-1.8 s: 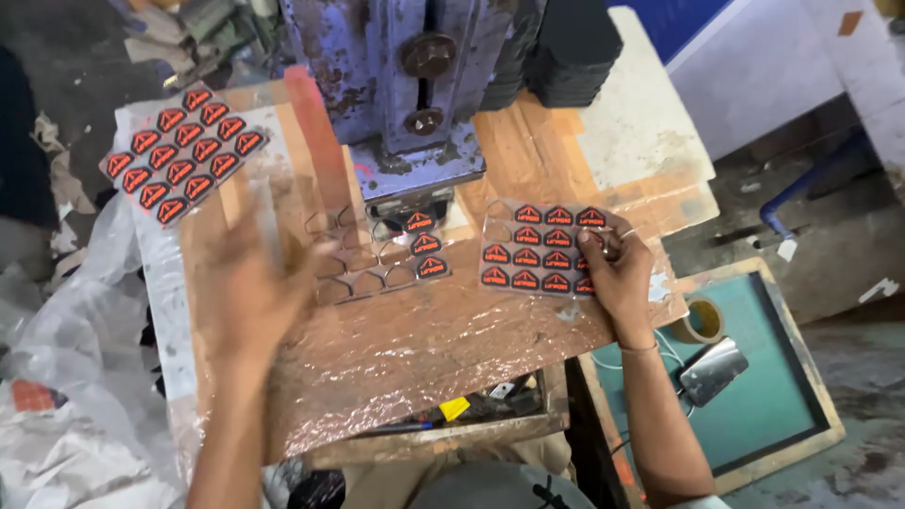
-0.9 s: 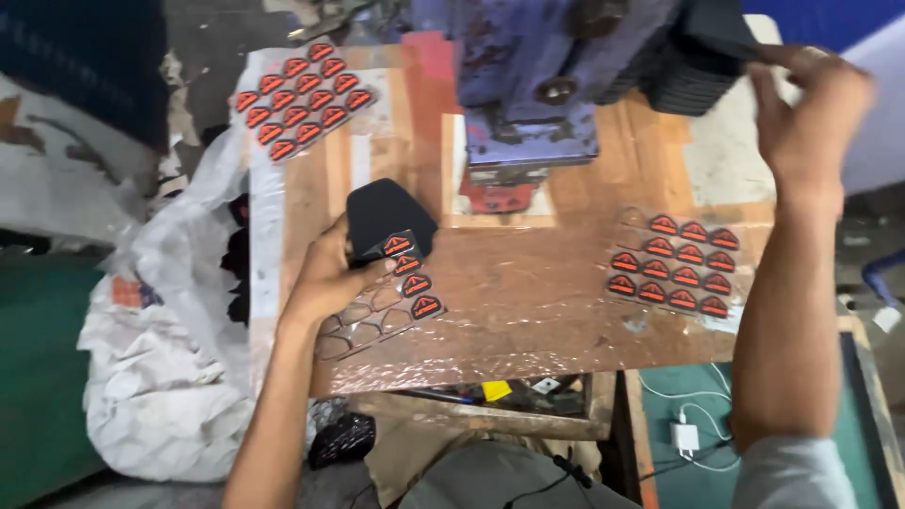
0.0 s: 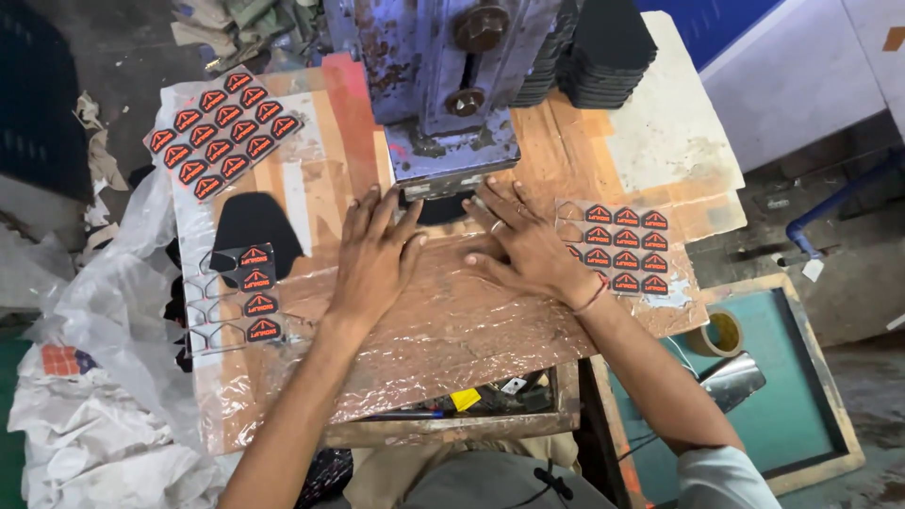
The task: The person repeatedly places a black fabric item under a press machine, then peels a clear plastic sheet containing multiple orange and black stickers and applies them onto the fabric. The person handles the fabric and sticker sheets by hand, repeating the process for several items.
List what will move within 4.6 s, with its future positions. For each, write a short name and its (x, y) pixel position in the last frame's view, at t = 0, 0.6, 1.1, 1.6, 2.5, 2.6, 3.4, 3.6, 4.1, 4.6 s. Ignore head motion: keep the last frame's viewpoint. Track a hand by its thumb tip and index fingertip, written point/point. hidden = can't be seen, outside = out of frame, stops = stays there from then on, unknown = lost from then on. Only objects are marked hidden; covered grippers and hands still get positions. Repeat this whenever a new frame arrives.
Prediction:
clear sheet with many orange stickers: (614, 250) (620, 247) (633, 253) (470, 268) (490, 181) (490, 182) (525, 191) stops
tall stack of black fabric pieces: (544, 59) (544, 59) (544, 59) (544, 59) (544, 59) (544, 59) (544, 59) (544, 59) (546, 68) (611, 68)
short stack of black fabric pieces: (608, 51) (608, 51) (608, 51) (608, 51) (608, 51) (608, 51) (608, 51) (608, 51) (630, 100) (684, 105)
left hand: (423, 236)/(416, 201) (426, 248)/(418, 209) (427, 254)/(417, 210) (429, 281)/(424, 208) (434, 256)/(428, 214) (433, 255)/(428, 216) (575, 247)/(548, 190) (592, 126)/(570, 126) (534, 58)/(476, 67) (583, 57)/(531, 55)
right hand: (467, 263)/(469, 202) (620, 261)/(672, 241) (669, 273)/(693, 291) (519, 278)/(513, 254) (526, 181)/(520, 165) (526, 184)/(521, 168) (652, 121)/(667, 102) (680, 84)/(667, 81) (637, 90)/(626, 100) (696, 92)/(685, 96)

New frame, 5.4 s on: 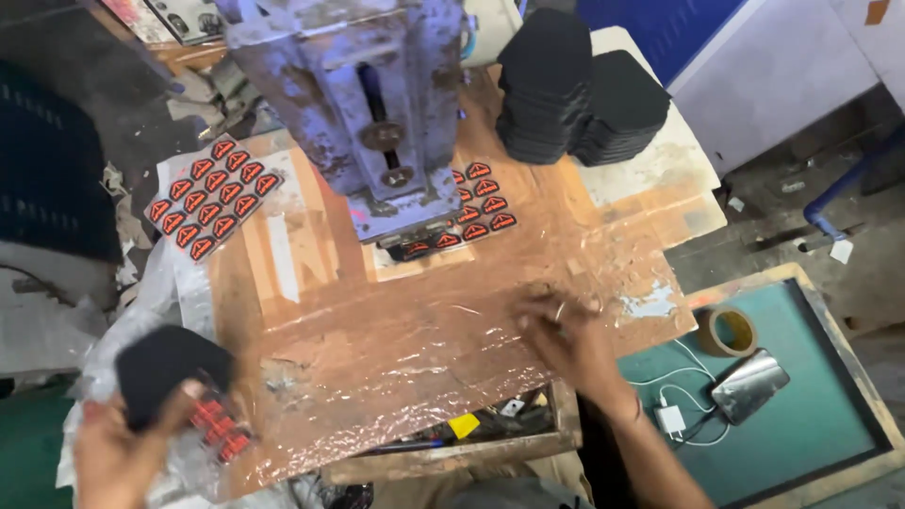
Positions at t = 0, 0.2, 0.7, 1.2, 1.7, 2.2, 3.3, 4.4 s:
clear sheet with few orange stickers: (191, 438) (369, 439) (376, 414) (574, 283) (593, 271) (601, 268) (601, 268) (427, 319)
clear sheet with many orange stickers: (461, 216) (461, 216) (461, 216) (461, 216) (461, 216) (432, 253) (247, 321) (247, 321)
black fabric piece: (172, 373) (378, 354) (410, 322) (172, 349) hidden hidden hidden hidden
black fabric piece: (416, 247) (416, 247) (416, 247) (416, 247) (416, 247) (369, 249) (183, 342) (183, 342)
black fabric piece: hidden hidden hidden hidden hidden (652, 92) (417, 239) (412, 237)
left hand: (191, 393)/(180, 376) (385, 381)/(383, 375) (411, 298)/(405, 286) (159, 348)/(118, 336) (391, 257)/(353, 205) (403, 267)/(378, 214) (414, 282)/(397, 237) (411, 290)/(393, 244)
right hand: (521, 321)/(515, 301) (438, 377)/(433, 344) (427, 447)/(421, 428) (646, 251)/(648, 247) (644, 247)/(660, 222) (574, 98)/(595, 48) (441, 284)/(441, 228) (483, 329)/(469, 312)

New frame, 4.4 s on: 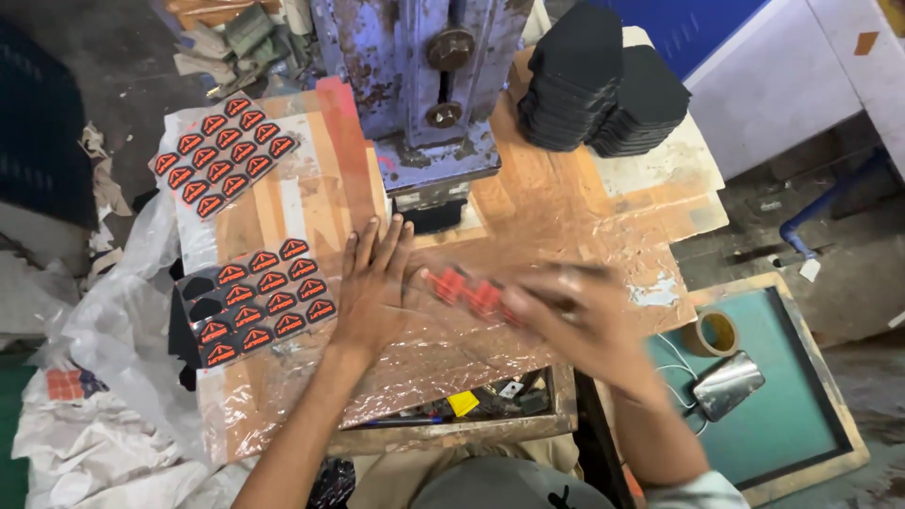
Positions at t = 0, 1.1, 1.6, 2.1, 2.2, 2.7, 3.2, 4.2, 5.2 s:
clear sheet with few orange stickers: (460, 287) (391, 233) (389, 231) (385, 223) (385, 223) (385, 223) (385, 223) (412, 230) (261, 323)
clear sheet with many orange stickers: (260, 303) (260, 303) (260, 303) (239, 335) (249, 342) (430, 290) (540, 336) (609, 255) (609, 255)
black fabric piece: (194, 322) (194, 322) (194, 322) (164, 351) (180, 372) (402, 311) (423, 309) hidden hidden
black fabric piece: (433, 216) (433, 216) (433, 216) (433, 216) (433, 216) (433, 216) (433, 216) (441, 211) (278, 271)
left hand: (422, 273)/(405, 227) (412, 266)/(402, 224) (411, 268)/(403, 226) (207, 369)/(171, 370) (216, 390)/(180, 392) (385, 268)/(370, 231) (440, 291)/(429, 295) (442, 220)/(431, 177) (294, 309)/(221, 237)
right hand: (512, 297)/(498, 281) (454, 246)/(453, 219) (456, 247)/(454, 218) (498, 318)/(496, 296) (473, 338)/(470, 291) (461, 296)/(449, 269) (557, 339)/(554, 327) (647, 201)/(677, 166) (480, 365)/(481, 297)

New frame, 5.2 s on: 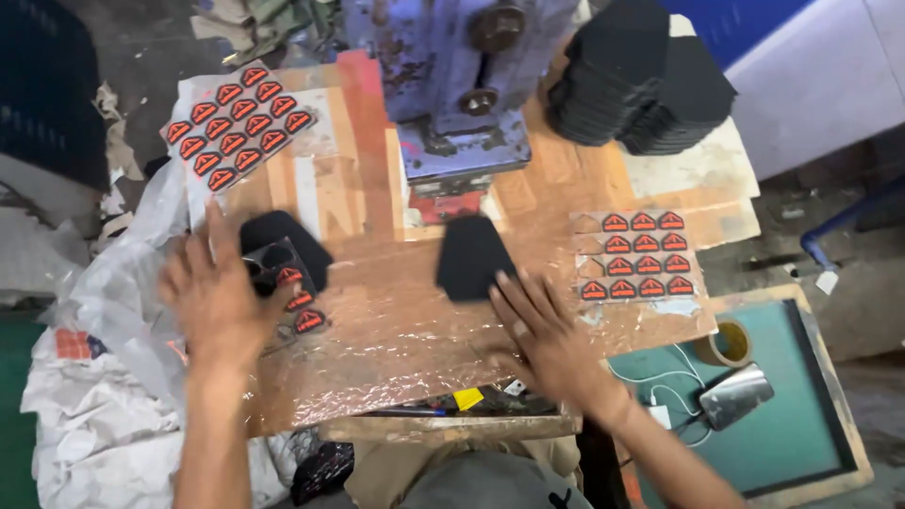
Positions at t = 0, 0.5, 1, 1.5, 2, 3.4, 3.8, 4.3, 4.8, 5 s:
clear sheet with few orange stickers: (266, 304) (256, 304) (256, 304) (256, 304) (256, 304) (246, 303) (358, 382) (393, 377) (576, 231) (585, 217)
clear sheet with many orange stickers: (632, 256) (632, 256) (632, 256) (659, 273) (489, 176) (507, 166) stops
black fabric piece: (286, 250) (278, 252) (278, 252) (278, 252) (278, 252) (262, 256) (370, 322) (425, 280) (241, 307) (200, 324)
black fabric piece: (474, 259) (445, 209) stops
left hand: (300, 290)/(228, 212) (435, 251)/(419, 202) (438, 248)/(421, 206) (435, 255)/(431, 215) (437, 252)/(430, 211) (274, 275)/(196, 227) (381, 345)/(371, 323) (425, 258)/(415, 252) (231, 303)/(196, 272) (171, 335)/(123, 335)
right hand: (488, 360)/(495, 291) (467, 267)/(472, 205) (488, 269)/(500, 231) (694, 284)/(707, 269) (520, 164)/(519, 150) (557, 244)/(565, 205) (457, 347)/(455, 328) (450, 402)/(442, 404) (641, 230)/(644, 213) (633, 238)/(650, 211)

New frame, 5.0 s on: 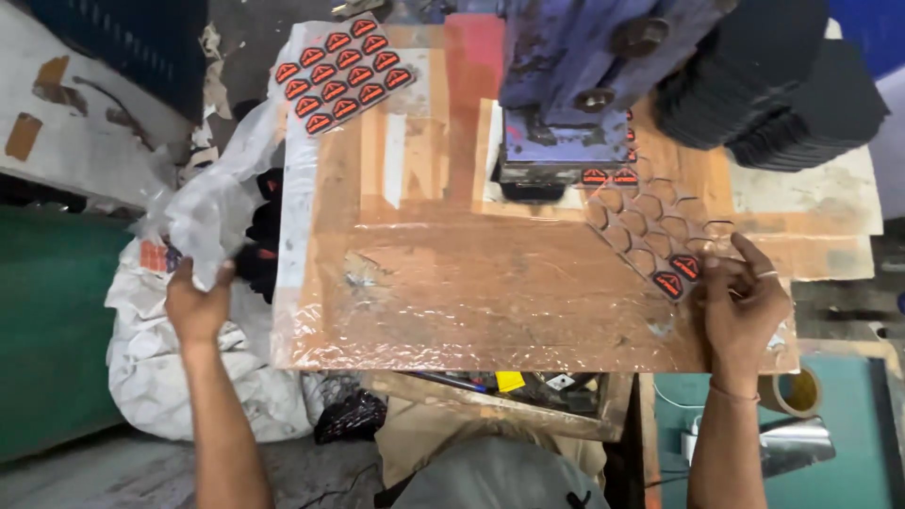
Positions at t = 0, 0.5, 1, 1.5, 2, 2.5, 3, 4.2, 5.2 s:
clear sheet with few orange stickers: (659, 233) (682, 261) (700, 260) (700, 260) (700, 260) (700, 260) (618, 290) (475, 170) (473, 160)
clear sheet with many orange stickers: (608, 173) (590, 170) (492, 210) (351, 231) (351, 231) (351, 231) (351, 231) (351, 231) (323, 236)
black fabric piece: (532, 189) (524, 196) (431, 222) (294, 240) (294, 240) (294, 240) (294, 240) (294, 240) (274, 251)
black fabric piece: hidden hidden (835, 88) (549, 261) (530, 190) (528, 183) stops
left hand: (227, 268)/(185, 258) (519, 191)/(500, 125) (435, 256)/(420, 180) (315, 257)/(251, 197) (504, 233)/(498, 182) (502, 232)/(497, 187) (503, 238)/(498, 188) (500, 241)/(496, 190) (308, 228)/(259, 176)
right hand: (706, 265)/(731, 240) (751, 267)/(778, 245) (737, 97)/(771, 65) (538, 353)/(556, 300) (542, 246)/(553, 189) (599, 261)/(628, 230) (658, 330)/(656, 311) (533, 201)/(538, 193) (571, 295)/(572, 279)

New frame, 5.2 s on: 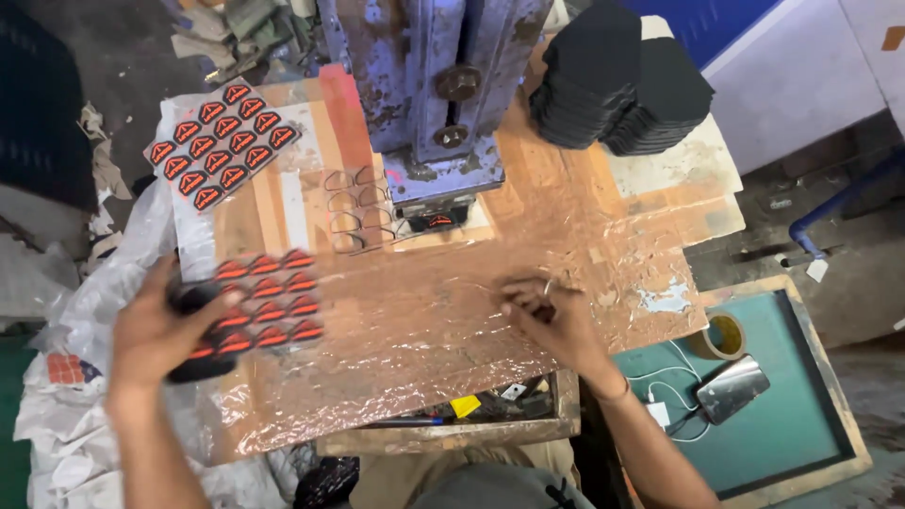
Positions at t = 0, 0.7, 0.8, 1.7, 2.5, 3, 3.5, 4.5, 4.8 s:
clear sheet with few orange stickers: (382, 206) (382, 206) (382, 206) (382, 206) (317, 301) (229, 303) stops
clear sheet with many orange stickers: (252, 304) (433, 276) (465, 287) (584, 249) (617, 259) (617, 259) (617, 259) (529, 261) (457, 226)
black fabric piece: (201, 332) (408, 314) (409, 307) hidden hidden hidden hidden hidden hidden
black fabric piece: (437, 216) (437, 216) (437, 216) (437, 216) (349, 271) (243, 261) stops
black fabric piece: hidden hidden hidden hidden (670, 75) (455, 232) (435, 214) stops
left hand: (233, 300)/(170, 260) (402, 282)/(396, 288) (400, 268)/(378, 305) (318, 279)/(281, 244) (339, 334)/(352, 305) (404, 288)/(369, 231) (428, 262)/(413, 217) (433, 267)/(411, 218) (415, 262)/(407, 218)
right hand: (508, 304)/(506, 289) (466, 281)/(448, 256) (466, 311)/(455, 294) (618, 253)/(623, 242) (606, 96)/(617, 75) (470, 331)/(470, 264) (463, 266)/(459, 210) (599, 276)/(590, 268) (504, 219)/(513, 179)

